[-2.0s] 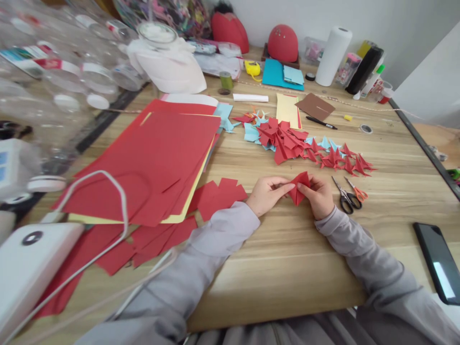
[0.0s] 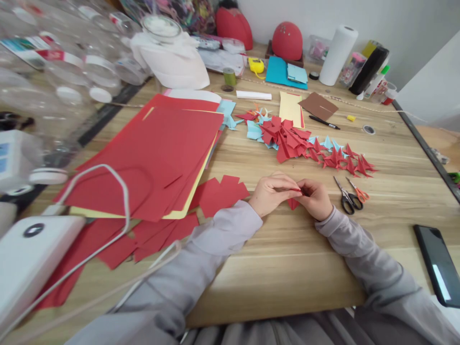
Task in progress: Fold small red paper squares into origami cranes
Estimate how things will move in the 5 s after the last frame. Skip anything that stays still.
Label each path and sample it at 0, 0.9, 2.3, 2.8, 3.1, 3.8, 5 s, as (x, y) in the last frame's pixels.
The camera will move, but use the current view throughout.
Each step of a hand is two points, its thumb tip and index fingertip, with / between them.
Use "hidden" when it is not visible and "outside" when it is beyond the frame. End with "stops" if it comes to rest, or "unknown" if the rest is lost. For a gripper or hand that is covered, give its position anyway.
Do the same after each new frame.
partly folded red origami paper: (294, 198) (299, 195) (295, 198) (297, 194) (301, 190) (296, 196) (294, 197)
left hand: (302, 195)/(301, 192) (297, 181)/(300, 178) (298, 183)/(296, 184) (296, 179)/(295, 179) (298, 187)/(296, 182) (297, 182)/(297, 182) (298, 181)/(297, 185)

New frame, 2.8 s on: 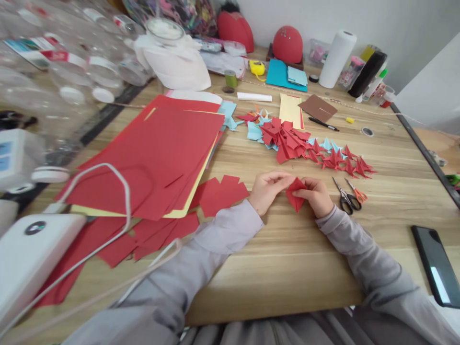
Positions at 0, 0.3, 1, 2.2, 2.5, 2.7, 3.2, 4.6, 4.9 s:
partly folded red origami paper: (296, 194) (301, 190) (295, 196) (294, 197) (295, 195) (299, 190) (296, 181) (293, 188) (293, 189)
left hand: (296, 179)/(295, 179) (298, 187)/(296, 182) (296, 182)/(297, 182) (297, 181)/(296, 185) (289, 171)/(294, 173) (297, 188)/(298, 180) (294, 180)/(291, 175) (298, 185)/(295, 179) (300, 187)/(296, 181)
right hand: (292, 193)/(296, 193) (294, 190)/(298, 188) (290, 194)/(297, 195) (288, 197)/(296, 196) (290, 193)/(296, 193) (293, 189)/(297, 188) (304, 179)/(300, 183) (298, 184)/(296, 183) (297, 185)/(297, 187)

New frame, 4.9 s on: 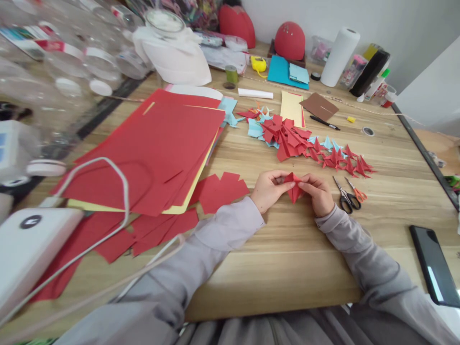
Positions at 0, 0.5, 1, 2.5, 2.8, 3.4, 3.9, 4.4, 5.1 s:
partly folded red origami paper: (293, 187) (299, 195) (300, 198) (296, 195) (293, 192) (292, 196) (293, 195) (295, 194) (297, 197)
left hand: (300, 185)/(296, 179) (296, 188)/(299, 178) (298, 191)/(300, 189) (304, 189)/(299, 187) (300, 182)/(297, 186) (301, 186)/(297, 187) (299, 180)/(298, 184) (300, 181)/(298, 184) (295, 182)/(295, 178)
right hand: (297, 183)/(297, 185) (298, 188)/(304, 192) (297, 194)/(302, 196) (295, 189)/(302, 194) (294, 188)/(300, 195) (291, 191)/(299, 197) (293, 188)/(301, 196) (295, 185)/(298, 191) (295, 187)/(295, 189)

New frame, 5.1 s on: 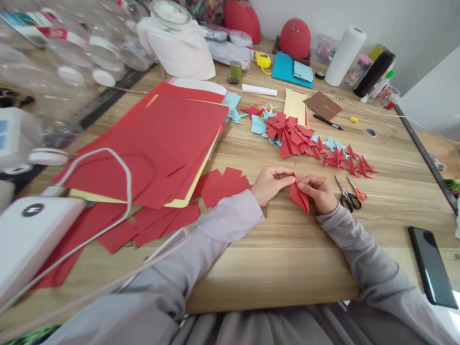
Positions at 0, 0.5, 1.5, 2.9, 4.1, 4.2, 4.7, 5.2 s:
partly folded red origami paper: (299, 195) (298, 194) (300, 196) (298, 194) (297, 178) (297, 177) (296, 181) (296, 176)
left hand: (298, 179)/(298, 176) (297, 175)/(298, 177) (304, 181)/(297, 183) (299, 172)/(297, 181) (302, 180)/(298, 171) (300, 179)/(296, 170) (298, 176)/(295, 173) (301, 186)/(294, 154)
right hand: (297, 185)/(297, 187) (296, 185)/(297, 188) (296, 184)/(296, 188) (295, 184)/(295, 187) (301, 178)/(300, 181) (302, 177)/(301, 173) (300, 181)/(300, 176) (299, 181)/(303, 170)

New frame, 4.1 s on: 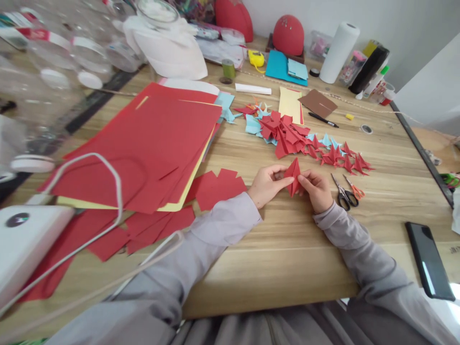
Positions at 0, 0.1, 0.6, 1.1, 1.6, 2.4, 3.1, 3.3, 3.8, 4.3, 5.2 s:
partly folded red origami paper: (293, 177) (293, 176) (292, 180) (292, 175) (297, 172) (299, 173) (299, 171) (299, 171) (300, 176) (302, 176) (299, 187)
left hand: (297, 179)/(294, 170) (296, 179)/(292, 169) (294, 176)/(291, 172) (297, 186)/(290, 153) (299, 181)/(293, 162) (298, 183)/(293, 165) (300, 186)/(292, 163) (299, 185)/(295, 168) (301, 185)/(297, 174) (298, 180)/(295, 173) (299, 183)/(299, 189)
right hand: (297, 177)/(296, 180) (298, 176)/(297, 172) (296, 180)/(296, 175) (295, 180)/(299, 169) (298, 177)/(303, 166) (299, 175)/(304, 171) (303, 174)/(306, 167) (305, 175)/(300, 173) (298, 176)/(305, 167) (300, 173)/(304, 172) (300, 174)/(307, 187)

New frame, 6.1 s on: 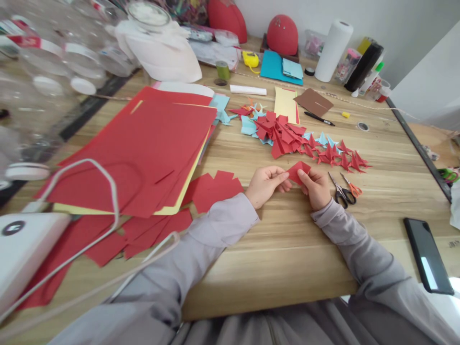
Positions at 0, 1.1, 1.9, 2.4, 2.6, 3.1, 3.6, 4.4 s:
left hand: (293, 173)/(289, 179) (297, 183)/(296, 187) (290, 189)/(301, 178) (299, 182)/(295, 188) (300, 183)/(293, 188) (298, 176)/(293, 187) (297, 189)/(293, 192) (292, 177)/(287, 169)

